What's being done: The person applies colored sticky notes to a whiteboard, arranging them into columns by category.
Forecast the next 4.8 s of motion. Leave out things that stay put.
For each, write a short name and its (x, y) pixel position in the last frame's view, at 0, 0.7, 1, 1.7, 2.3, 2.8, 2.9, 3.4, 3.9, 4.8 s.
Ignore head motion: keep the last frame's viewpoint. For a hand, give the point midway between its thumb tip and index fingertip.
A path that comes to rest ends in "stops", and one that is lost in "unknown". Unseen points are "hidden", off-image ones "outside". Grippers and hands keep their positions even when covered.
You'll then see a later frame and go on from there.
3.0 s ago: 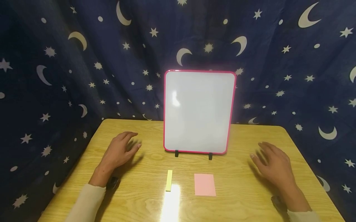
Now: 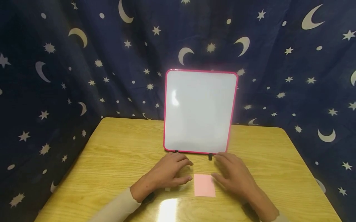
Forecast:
pink square sticky note: (205, 185) (205, 185) (205, 185) (205, 185) (205, 185) (204, 184) (204, 184) (202, 181) stops
left hand: (193, 173) (198, 180) (199, 184) (197, 191) (195, 191) (198, 192) (199, 190) (198, 188) (198, 195) (205, 206)
right hand: (216, 167) (210, 176) (208, 180) (206, 189) (205, 191) (206, 190) (205, 190) (208, 188) stops

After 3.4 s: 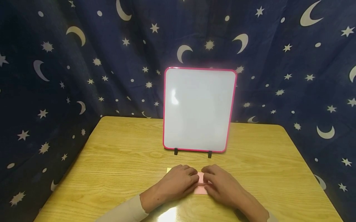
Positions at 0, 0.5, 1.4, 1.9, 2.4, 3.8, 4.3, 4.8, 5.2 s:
pink square sticky note: (201, 179) (201, 178) (200, 177) (200, 176) (200, 175) (201, 172) (202, 170) (202, 168) (202, 162)
left hand: (197, 185) (198, 192) (205, 203) (206, 204) (205, 201) stops
right hand: (208, 186) (208, 185) (207, 184) (206, 182) (206, 179) (209, 175) (208, 171) (209, 169) (209, 164)

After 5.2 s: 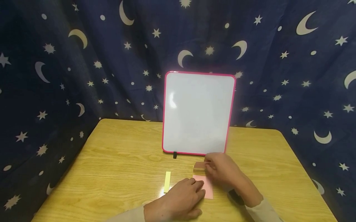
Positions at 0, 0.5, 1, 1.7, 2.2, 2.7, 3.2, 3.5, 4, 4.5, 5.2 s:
pink square sticky note: (202, 166) (205, 156) (206, 148) (209, 141) (212, 136) (215, 131) (216, 126) (217, 122) (217, 117) (216, 112) (214, 106)
left hand: (203, 205) (203, 205) (203, 205) (201, 203) (198, 179) (174, 143) (162, 133) stops
right hand: (209, 167) (212, 159) (214, 151) (217, 143) (221, 138) (224, 133) (224, 128) (226, 125) (225, 120) (223, 115) (219, 108)

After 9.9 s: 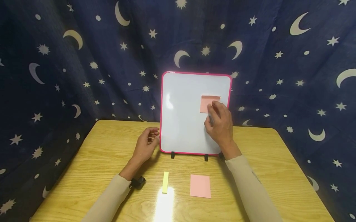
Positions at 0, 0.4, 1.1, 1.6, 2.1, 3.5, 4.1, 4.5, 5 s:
left hand: (159, 134) (160, 134) (158, 130) (163, 125) (180, 120) (203, 109) (202, 108) (201, 107) (203, 106)

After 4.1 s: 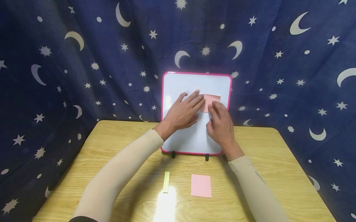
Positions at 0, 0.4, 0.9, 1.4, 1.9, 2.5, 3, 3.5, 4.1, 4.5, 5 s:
left hand: (202, 108) (201, 107) (204, 106) (208, 104) (215, 102) (216, 103) (215, 104) (209, 105) (202, 104) (200, 104) (199, 105)

